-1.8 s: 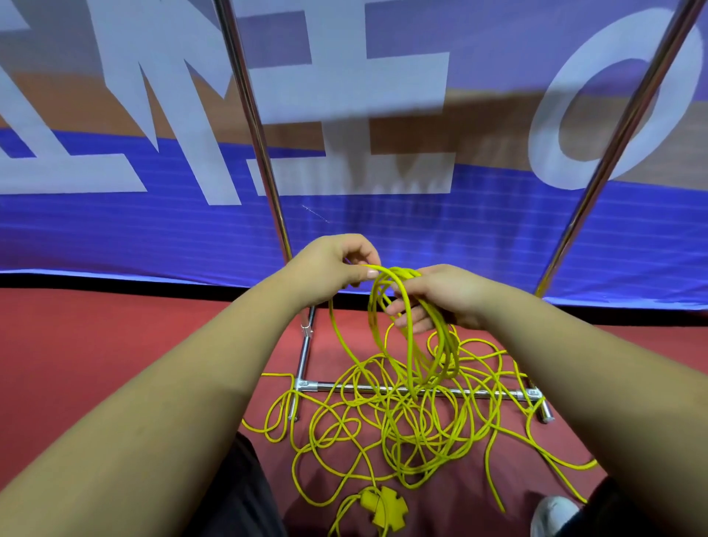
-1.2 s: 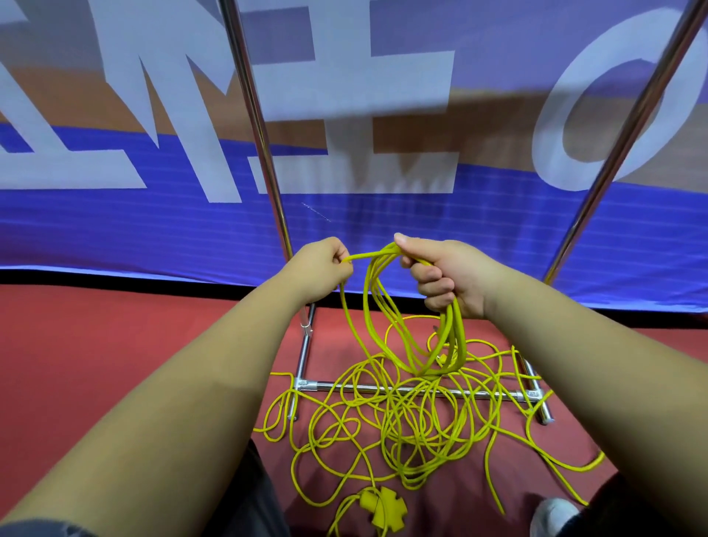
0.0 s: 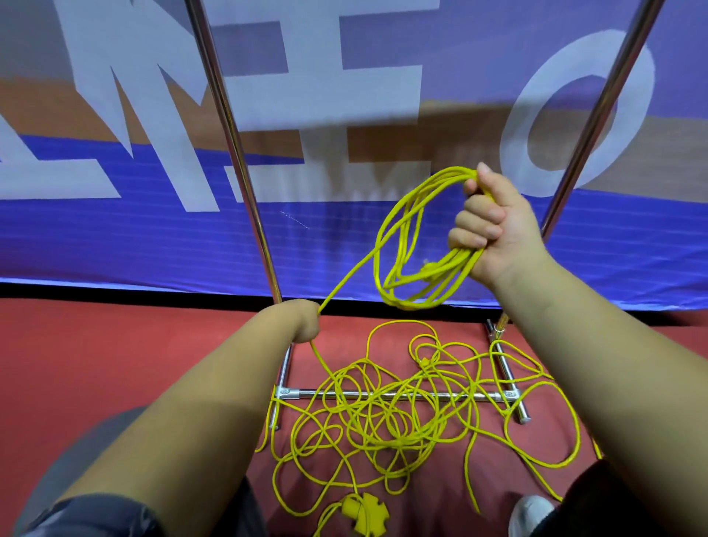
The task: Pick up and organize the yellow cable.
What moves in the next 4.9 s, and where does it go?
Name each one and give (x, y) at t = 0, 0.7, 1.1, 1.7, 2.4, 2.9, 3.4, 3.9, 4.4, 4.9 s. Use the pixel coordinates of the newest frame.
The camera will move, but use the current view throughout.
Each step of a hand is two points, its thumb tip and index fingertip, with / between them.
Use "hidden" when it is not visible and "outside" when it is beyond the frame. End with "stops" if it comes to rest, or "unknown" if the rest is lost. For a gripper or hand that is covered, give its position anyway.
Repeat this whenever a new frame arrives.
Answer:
yellow extension cable: (404, 343) (394, 372) (397, 373) (403, 383) (401, 396) (395, 386) (392, 381) stops
left hand: (310, 326)/(308, 333) (333, 245)/(336, 260) (357, 319)/(362, 319) (310, 273)/(316, 267) (317, 333)/(313, 316) (355, 310)/(338, 313) (346, 255)/(363, 276) (329, 260)/(334, 272) (313, 288)/(313, 298) (295, 279)/(326, 266)
right hand: (475, 168)/(469, 187) (364, 290)/(371, 301) (374, 267)/(380, 271) (416, 281)/(415, 282) (402, 301)/(431, 307) (410, 259)/(413, 271) (399, 265)/(400, 269) (396, 263)/(405, 275) (396, 263)/(404, 273) (398, 261)/(406, 266)

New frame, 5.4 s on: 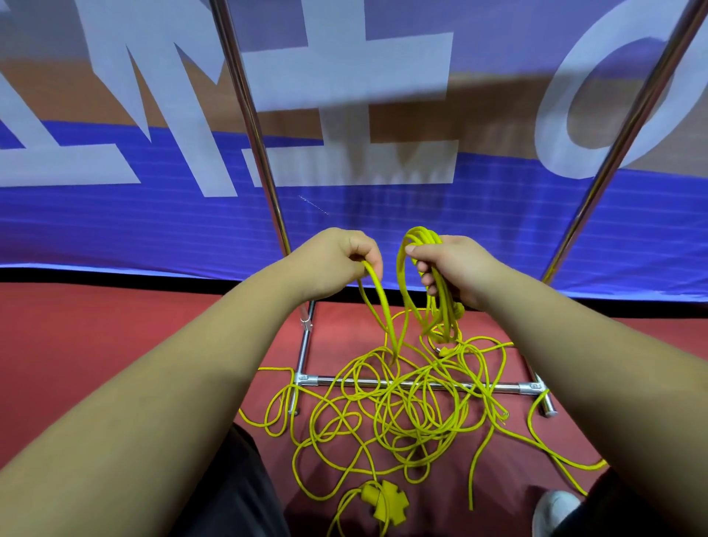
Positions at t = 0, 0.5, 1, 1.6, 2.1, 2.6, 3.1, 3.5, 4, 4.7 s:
yellow extension cable: (409, 368) (409, 364) (410, 353) (425, 333) (393, 356) (375, 371) (386, 361) (393, 355) (389, 373) (388, 367)
left hand: (359, 272)/(376, 277) (371, 263)/(361, 253) (353, 255)/(351, 258) (370, 279)/(370, 291) (301, 176)/(322, 178) (306, 192)/(331, 195) (371, 313)/(378, 304) (383, 275)/(389, 294) (333, 220)/(343, 229) (322, 177)/(338, 191)
right hand: (406, 251)/(417, 259) (382, 249)/(392, 282) (391, 233)/(390, 251) (472, 157)/(465, 174) (403, 240)/(410, 250) (339, 297)/(356, 287) (377, 255)/(386, 258) (398, 226)/(396, 243) (370, 297)/(376, 305) (419, 253)/(422, 256)

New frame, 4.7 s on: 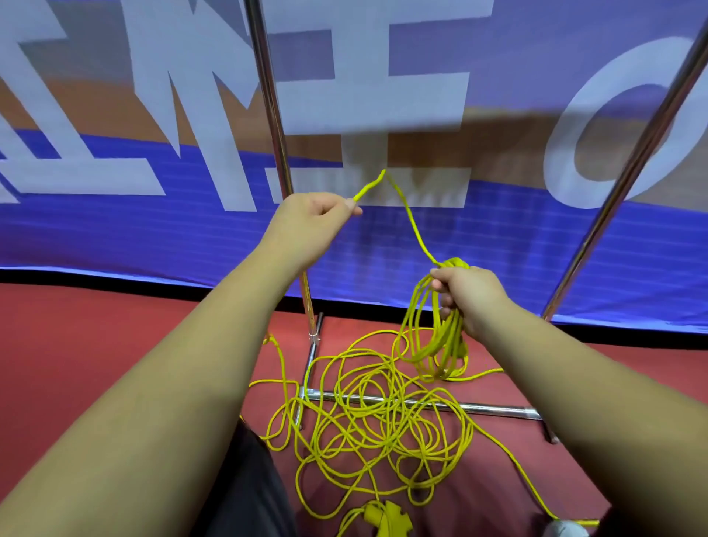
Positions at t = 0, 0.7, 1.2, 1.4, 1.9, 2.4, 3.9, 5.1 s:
yellow extension cable: (400, 382) (402, 383) (408, 386) (408, 385) (408, 386) (411, 386) (426, 382) (429, 372)
left hand: (347, 199)/(360, 213) (314, 286)/(324, 275) (376, 307)/(385, 301) (390, 291)/(385, 277) (387, 289)/(379, 273) (388, 284)/(418, 267) (400, 285)/(382, 271) (339, 323)/(349, 322)
right hand: (432, 273)/(435, 276) (454, 243)/(462, 256) (422, 268)/(439, 281) (406, 285)/(406, 296) (390, 269)/(400, 302) (399, 276)/(396, 292) (428, 287)/(436, 300) (516, 211)/(521, 221)

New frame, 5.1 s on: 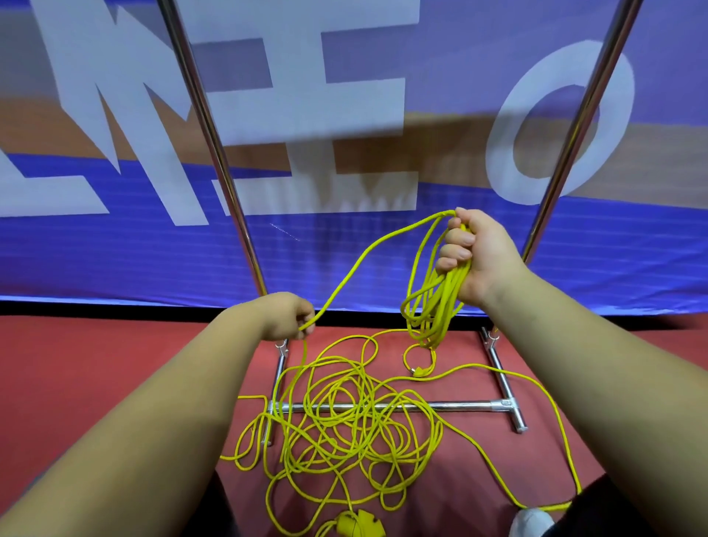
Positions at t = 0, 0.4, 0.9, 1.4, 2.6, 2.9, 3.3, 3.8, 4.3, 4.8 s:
yellow extension cable: (382, 379) (378, 390) (375, 396) (366, 391) (373, 394) (374, 396) (373, 393) (376, 393) (374, 388) (373, 386)
left hand: (294, 335)/(304, 333) (353, 302)/(359, 311) (363, 318)/(375, 295) (372, 329)/(355, 352) (319, 308)/(354, 320) (343, 301)/(393, 284) (360, 302)/(349, 292) (341, 288)/(364, 278) (333, 321)/(324, 305) (332, 299)/(332, 297)
right hand: (454, 213)/(457, 223) (420, 234)/(422, 248) (373, 279)/(376, 289) (371, 273)/(370, 278) (412, 273)/(418, 282) (391, 283)/(393, 294) (365, 296)/(368, 306) (360, 304)/(363, 322) (355, 290)/(366, 299) (356, 287)/(364, 307)

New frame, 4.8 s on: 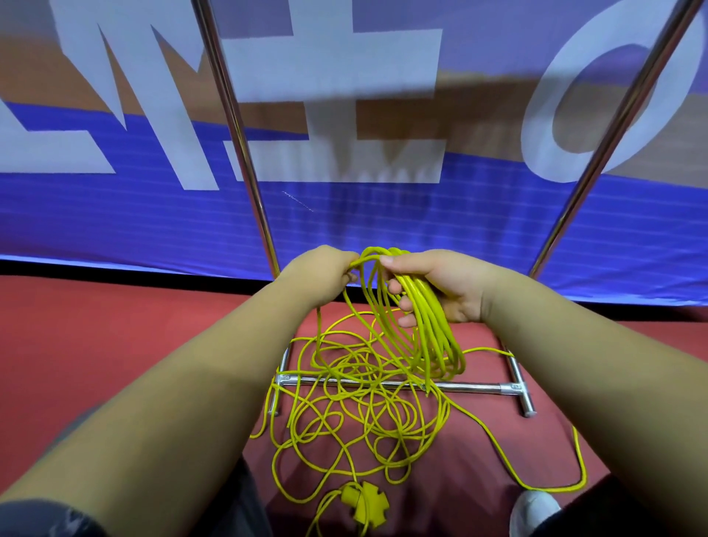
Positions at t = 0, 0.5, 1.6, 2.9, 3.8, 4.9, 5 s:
yellow extension cable: (389, 365) (393, 359) (390, 346) (381, 359) (398, 367) (380, 369) (380, 367)
left hand: (348, 274)/(348, 272) (329, 282)/(315, 294) (310, 278)/(300, 284) (342, 308)/(348, 308) (312, 189)/(308, 209) (360, 253)/(366, 251) (361, 252)/(360, 249)
right hand: (379, 261)/(386, 283) (406, 238)/(416, 256) (421, 200)/(414, 216) (372, 238)/(372, 243) (437, 242)/(437, 254) (378, 260)/(368, 272) (375, 256)/(363, 275)

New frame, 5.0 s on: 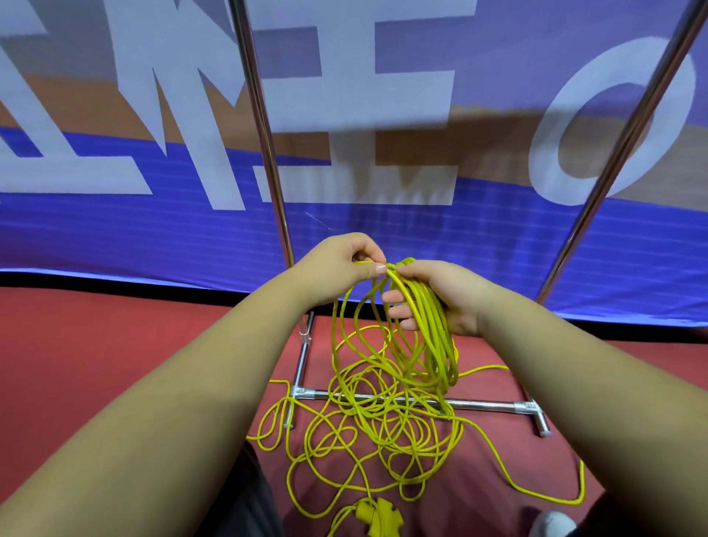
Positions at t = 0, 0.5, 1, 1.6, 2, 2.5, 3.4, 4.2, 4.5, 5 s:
yellow extension cable: (400, 374) (404, 372) (402, 369) (404, 365) (411, 369) (413, 368) (416, 353) (416, 365) (406, 365) (385, 376)
left hand: (382, 267)/(382, 264) (374, 240)/(364, 257) (373, 243)/(361, 262) (354, 297)/(346, 302) (439, 368)/(435, 304) (435, 328)/(437, 312) (372, 331)/(356, 299) (354, 253)/(364, 266) (352, 246)/(365, 257) (329, 234)/(342, 248)
right hand: (395, 270)/(384, 288) (399, 249)/(397, 283) (398, 241)/(400, 272) (399, 258)/(390, 265) (425, 230)/(421, 233) (431, 225)/(419, 228) (433, 233)/(429, 232) (433, 243)/(443, 248) (398, 275)/(402, 276) (362, 301)/(367, 295)

